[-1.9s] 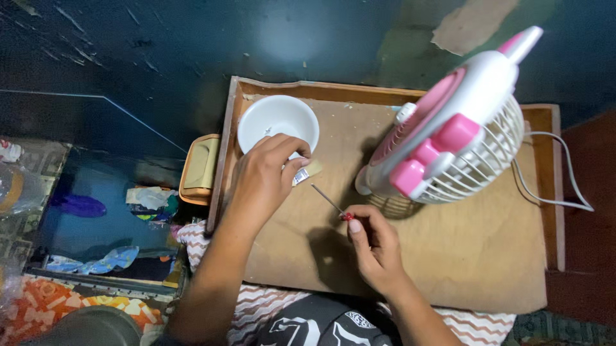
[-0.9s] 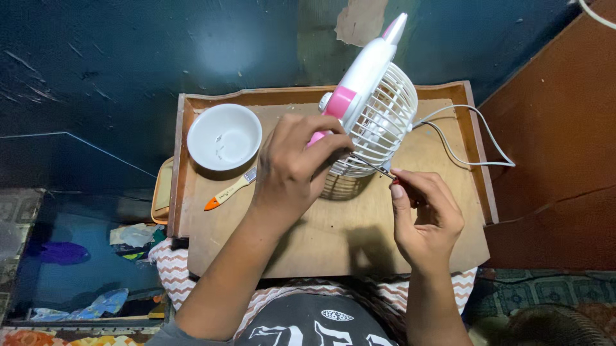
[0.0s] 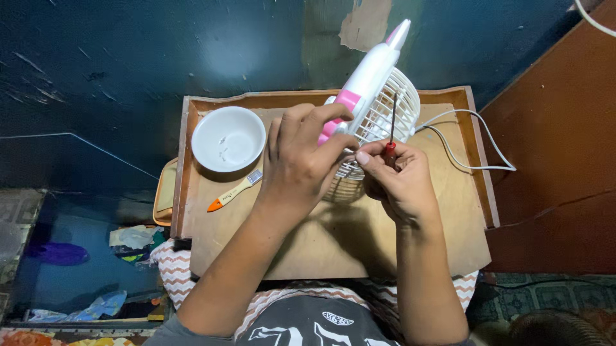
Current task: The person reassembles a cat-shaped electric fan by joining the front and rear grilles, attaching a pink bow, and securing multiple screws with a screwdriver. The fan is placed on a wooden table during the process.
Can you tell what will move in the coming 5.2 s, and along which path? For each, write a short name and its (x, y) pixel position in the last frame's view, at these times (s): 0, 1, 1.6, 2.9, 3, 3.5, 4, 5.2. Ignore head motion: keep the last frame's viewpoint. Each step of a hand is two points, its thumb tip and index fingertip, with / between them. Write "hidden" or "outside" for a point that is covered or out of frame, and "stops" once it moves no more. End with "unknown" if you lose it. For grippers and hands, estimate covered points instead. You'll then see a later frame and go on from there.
red-handled screwdriver: (391, 144) (384, 142) (370, 167) (391, 166) stops
left hand: (347, 155)/(349, 140) (342, 151)/(335, 102) (344, 147)/(334, 102) (346, 142)/(337, 102) (346, 142)/(338, 102) (345, 141)/(337, 101) stops
right hand: (362, 155)/(361, 153) (353, 142)/(357, 134) (354, 159)/(354, 139) (390, 171)/(395, 162) (390, 171)/(395, 162) (393, 163)/(394, 158) (400, 161)/(403, 157) (397, 167)/(404, 165)

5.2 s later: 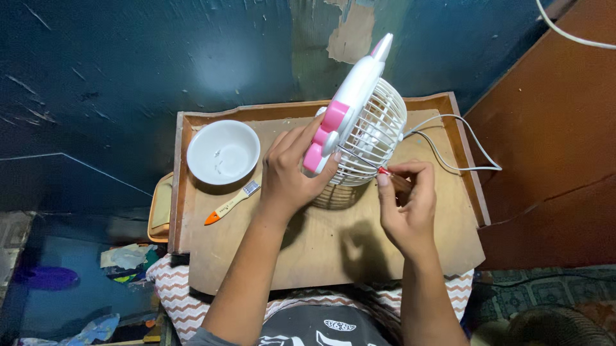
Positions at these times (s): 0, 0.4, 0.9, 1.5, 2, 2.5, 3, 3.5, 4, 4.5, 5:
red-handled screwdriver: (380, 170) (378, 173) (379, 170) (377, 170) (375, 169) (375, 167) (375, 166) (376, 163) (375, 159) (377, 166) (376, 169)
left hand: (336, 155)/(322, 112) (337, 154)/(323, 112) (335, 155)/(322, 113) (335, 156)/(322, 113) (339, 164)/(323, 114) (335, 162)/(323, 112) (333, 163)/(322, 113) (333, 164)/(323, 115) (335, 167)/(324, 113) (332, 164)/(323, 112) (334, 170)/(323, 114)
right hand: (385, 174)/(391, 172) (387, 167)/(382, 171) (384, 170)/(387, 165) (380, 170)/(386, 165) (377, 170)/(381, 170) (378, 168)/(379, 165) (377, 165)/(378, 161) (374, 163)/(380, 158) (369, 161)/(370, 163) (377, 171)/(384, 163) (381, 165)/(375, 174)

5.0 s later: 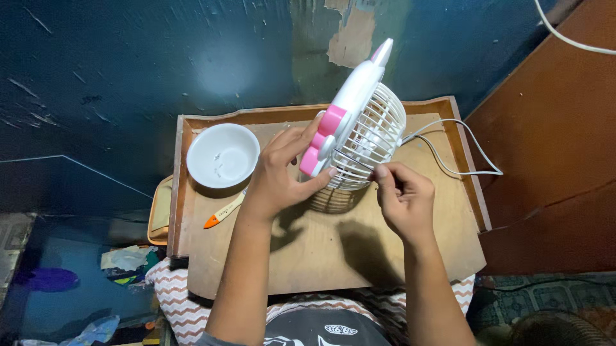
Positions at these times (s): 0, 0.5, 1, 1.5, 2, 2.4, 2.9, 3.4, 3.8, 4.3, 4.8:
red-handled screwdriver: (373, 171) (375, 170) (370, 171) (374, 167) (369, 166) (375, 177) (323, 216) (319, 219) (332, 219) (440, 171) (407, 149)
left hand: (331, 172)/(321, 117) (330, 171)/(320, 116) (331, 172)/(320, 116) (334, 177)/(321, 116) (335, 188)/(321, 114) (331, 187)/(313, 122) (224, 171)/(225, 162) (215, 165)/(214, 164) (225, 155)/(226, 152) (269, 177)/(271, 179) (290, 179)/(293, 183)
right hand: (379, 167)/(373, 175) (374, 172)/(378, 170) (375, 169)/(368, 183) (372, 170)/(377, 165) (370, 168)/(372, 166) (379, 175)/(382, 177) (323, 219)/(327, 218) (317, 223)/(320, 222) (331, 221)/(333, 223) (417, 164)/(428, 165) (401, 142)/(393, 132)

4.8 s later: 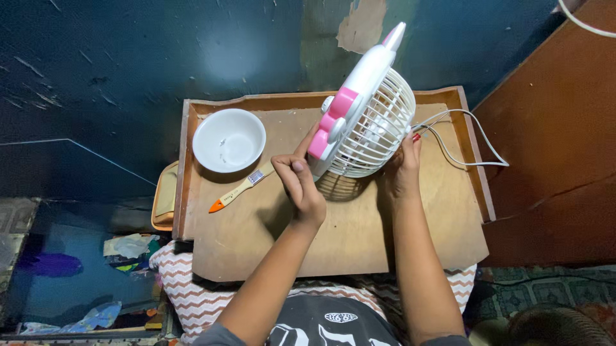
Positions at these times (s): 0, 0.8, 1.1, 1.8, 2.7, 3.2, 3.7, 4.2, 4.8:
white and pink cat-shaped fan: (363, 117) (353, 116) (354, 120) (355, 113) (347, 95) (349, 89) (353, 87) (351, 83) (353, 78)
red-handled screwdriver: (416, 137) (432, 162) (439, 163) (432, 128) (426, 119) (428, 118) (430, 110) (431, 102) (420, 87)
small metal screw: hidden hidden hidden hidden hidden hidden (348, 90) (380, 69) (384, 70)
left hand: (298, 163)/(301, 167) (279, 124)/(273, 121) (281, 125)/(273, 119) (280, 107)/(274, 99) (271, 91)/(269, 96) (297, 86)/(292, 89) (346, 89)/(346, 83) (374, 74)/(375, 61) (378, 72)/(380, 64)
right hand: (410, 130)/(402, 120) (404, 158)/(416, 160) (413, 156)/(423, 162) (425, 127)/(420, 123) (409, 109)/(410, 119) (409, 104)/(413, 114) (397, 105)/(417, 106) (385, 101)/(415, 103) (401, 86)/(403, 81)

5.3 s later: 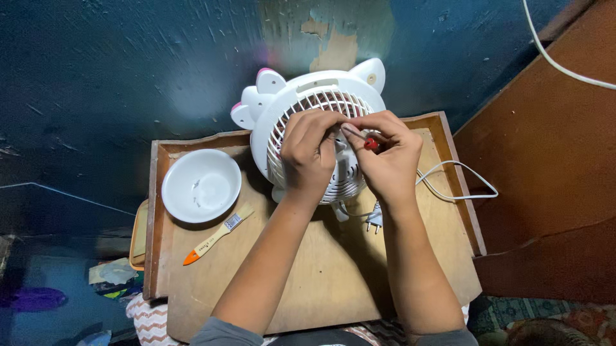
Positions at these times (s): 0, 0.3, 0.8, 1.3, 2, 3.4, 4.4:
red-handled screwdriver: (371, 143) (372, 138) (371, 109) (360, 97) (353, 83) (351, 80) hidden
small metal screw: (344, 123) (348, 119) hidden hidden hidden (320, 86) (312, 87)
left hand: (328, 130)/(340, 118) (328, 132)/(342, 115) (335, 129)/(335, 109) (335, 142)/(312, 106) (332, 143)/(310, 108) (314, 90)/(313, 88) (303, 91)/(305, 89)
right hand: (347, 127)/(349, 121) (347, 125)/(351, 119) (347, 93)/(352, 90) (342, 89)/(345, 85) (334, 86)/(339, 80) (323, 86)/(329, 87) (336, 106)/(316, 86)

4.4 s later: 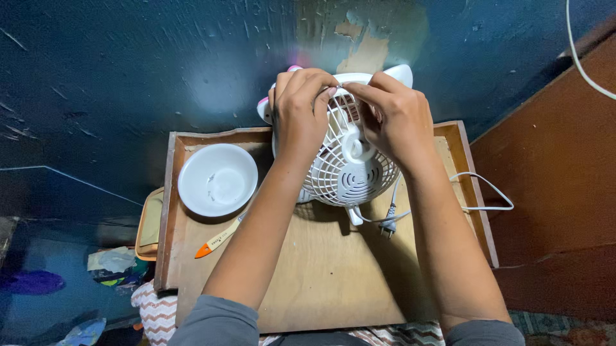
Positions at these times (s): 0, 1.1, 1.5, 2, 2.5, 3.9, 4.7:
white and pink cat-shaped fan: (336, 136) (336, 136) (337, 136) (338, 135) (335, 134) (335, 135) (344, 154)
red-handled screwdriver: hidden hidden hidden (368, 93) (358, 91) (360, 92) (377, 117)
small metal screw: (340, 86) (338, 89) hidden hidden hidden (338, 102) (338, 102)
left hand: (331, 89)/(333, 87) (335, 95)/(336, 88) (338, 96)/(337, 90) (320, 88)/(329, 78) (310, 94)/(328, 79) (311, 96)/(310, 76) (309, 111)/(292, 102)
right hand: (363, 107)/(345, 85) (363, 109)/(343, 87) (357, 107)/(347, 90) (365, 97)/(356, 83) (365, 103)/(353, 84) (368, 93)/(364, 89) (364, 120)/(368, 111)

